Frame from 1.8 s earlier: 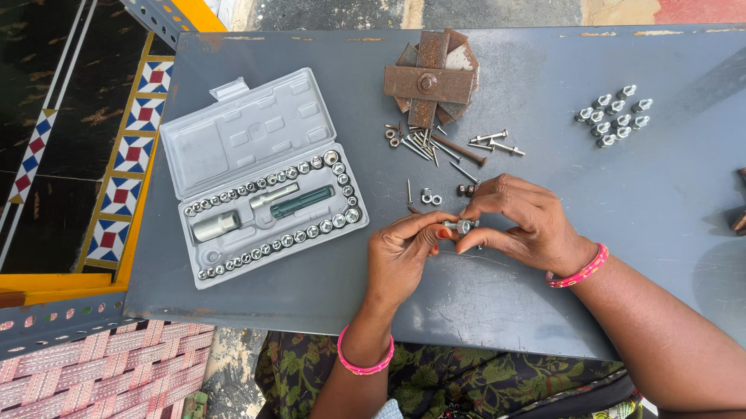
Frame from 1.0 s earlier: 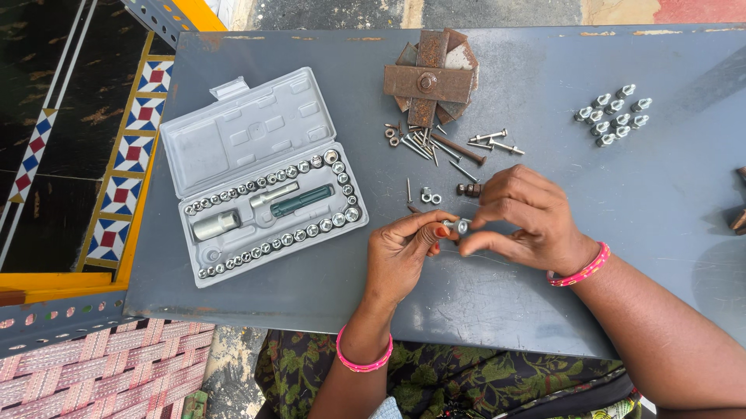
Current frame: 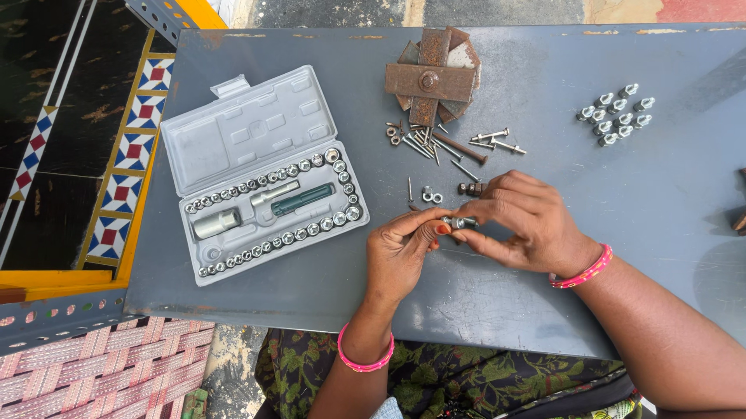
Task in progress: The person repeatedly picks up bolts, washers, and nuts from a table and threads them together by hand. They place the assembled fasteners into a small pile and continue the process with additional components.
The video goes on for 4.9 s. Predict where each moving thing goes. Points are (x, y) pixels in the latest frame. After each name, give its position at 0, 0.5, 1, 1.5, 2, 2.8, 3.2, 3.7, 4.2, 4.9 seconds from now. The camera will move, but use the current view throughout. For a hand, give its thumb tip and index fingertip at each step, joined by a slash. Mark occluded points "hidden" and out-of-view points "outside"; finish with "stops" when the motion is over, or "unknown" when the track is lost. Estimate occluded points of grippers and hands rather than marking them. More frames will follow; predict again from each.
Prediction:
left hand: (441, 223)/(448, 208) (442, 223)/(452, 209) (444, 226)/(451, 210) (448, 230)/(447, 200) (459, 230)/(454, 202) (460, 232)/(453, 206) (461, 233)/(454, 208) (460, 249)/(441, 204) (452, 238)/(446, 209) (457, 239)/(450, 208)
right hand: (464, 235)/(472, 212) (490, 222)/(494, 210) (481, 227)/(491, 213) (465, 233)/(467, 208) stops

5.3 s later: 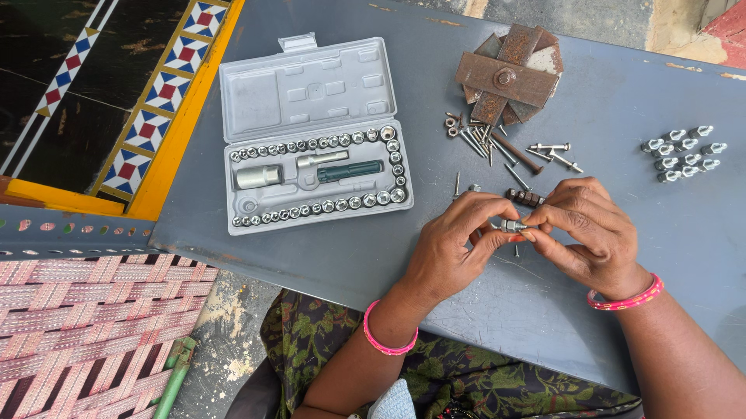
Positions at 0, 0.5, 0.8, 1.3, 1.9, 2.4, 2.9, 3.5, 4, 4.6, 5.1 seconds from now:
silver bolt with hex nut: (512, 226) (511, 224) (511, 226) (513, 224) (515, 223) (517, 214) outside (694, 113) (685, 110) stops
left hand: (513, 235)/(515, 206) (517, 237)/(514, 206) (516, 238)/(512, 209) (508, 235)/(513, 212) (501, 227)/(508, 213) (499, 212)/(510, 199) (506, 215)/(512, 193) (501, 212)/(506, 193) (498, 208)/(504, 192) (362, 170)/(382, 151) (368, 171)/(391, 157)
right hand: (520, 235)/(531, 217) (520, 235)/(531, 215) (520, 234)/(531, 218) (518, 254)/(526, 215) (513, 241)/(519, 212) (519, 232)/(523, 200) (742, 112)/outside (684, 117)/(693, 110) (701, 108)/(703, 104) (491, 202)/(485, 180) (474, 207)/(471, 188)

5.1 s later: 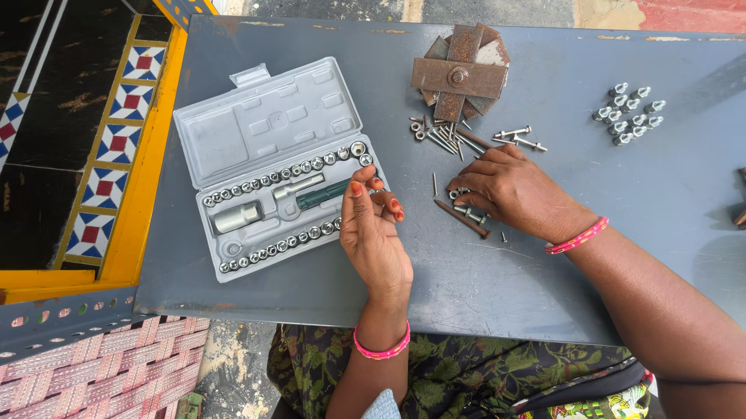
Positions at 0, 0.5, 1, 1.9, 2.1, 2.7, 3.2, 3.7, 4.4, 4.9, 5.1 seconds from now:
short silver hex bolt: (462, 209) hidden hidden (482, 201) (490, 204) (391, 190) (400, 198) (478, 211) (485, 214) (489, 218) (491, 219)
silver hex nut: (458, 191) (509, 164) (538, 156) (496, 205) (491, 207) (489, 189) (504, 206) (509, 213) (507, 217) stops
left hand: (357, 193)/(375, 174) (473, 203)/(475, 193) (477, 215)/(481, 199) (490, 202)/(493, 185) (498, 211)/(500, 191) (422, 174)/(427, 181) (412, 192)/(412, 190) (487, 211)/(487, 199) (491, 213)/(492, 202) (495, 218)/(498, 203) (495, 218)/(498, 201)
right hand: (462, 205)/(455, 188) (520, 172)/(506, 157) (548, 158)/(533, 145) (511, 215)/(497, 194) (504, 216)/(492, 198) (506, 202)/(497, 188) (522, 226)/(514, 203) (524, 232)/(525, 208) (518, 234)/(523, 215) (522, 227)/(527, 215) (522, 235)/(526, 212)

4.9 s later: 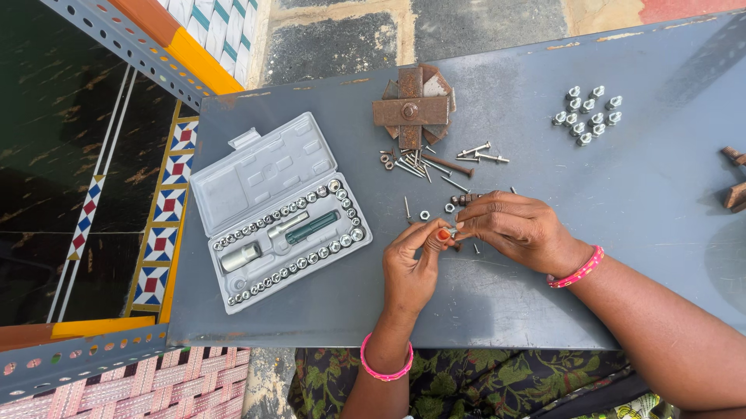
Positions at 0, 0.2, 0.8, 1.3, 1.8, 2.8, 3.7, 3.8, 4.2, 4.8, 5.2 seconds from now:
left hand: (446, 232)/(449, 218) (445, 231)/(448, 216) (441, 232)/(446, 219) (444, 233)/(446, 217) (444, 234)/(449, 220) (436, 228)/(446, 218) (445, 232)/(452, 227) (448, 239)/(451, 225) (446, 236)/(456, 232) (448, 240)/(455, 224) (448, 239)/(453, 227)
right hand: (467, 237)/(464, 226) (468, 244)/(465, 223) (475, 225)/(479, 227) (474, 250)/(477, 226) (477, 207)/(476, 219) (461, 247)/(454, 223) (463, 253)/(457, 228) stops

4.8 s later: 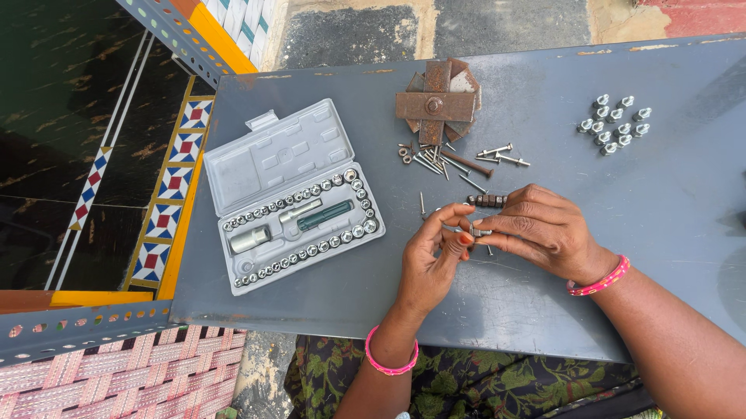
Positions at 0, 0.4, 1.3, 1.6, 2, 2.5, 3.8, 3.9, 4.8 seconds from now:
short silver hex bolt: (479, 233) (479, 238) (659, 92) (658, 109) (651, 111) (663, 119) stops
silver hex nut: (476, 233) (475, 238) (655, 91) (657, 110) (651, 112) (661, 120) stops
silver hex nut: (467, 203) (467, 203) (467, 203) (467, 203) (467, 203) (467, 203) (485, 189) (486, 186) (479, 224)
left hand: (468, 236)/(474, 220) (467, 235)/(472, 223) (467, 223)/(476, 206) (467, 219)/(475, 205) (468, 218)/(476, 206) (431, 209)/(432, 189) (488, 244)/(490, 223) (485, 241)/(488, 224) (458, 226)/(455, 206)
right hand: (485, 248)/(482, 221) (484, 251)/(480, 227) (655, 106)/(670, 97) (655, 118)/(664, 106) (648, 121)/(660, 104) (536, 169)/(534, 156) (487, 196)/(484, 175) (485, 199)/(481, 178) (482, 245)/(477, 219)

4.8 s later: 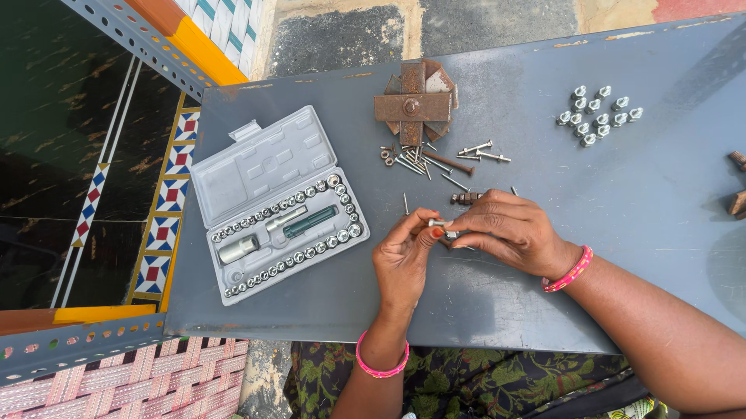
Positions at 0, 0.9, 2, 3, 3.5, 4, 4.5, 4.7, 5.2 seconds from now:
left hand: (438, 230)/(434, 210) (444, 236)/(442, 220) stops
right hand: (460, 248)/(453, 222) (462, 243)/(453, 221) (465, 238)/(467, 229) (463, 249)/(464, 231) (464, 247)/(463, 223) (466, 250)/(463, 224) (467, 233)/(464, 226) (469, 246)/(470, 224) (464, 245)/(466, 231)

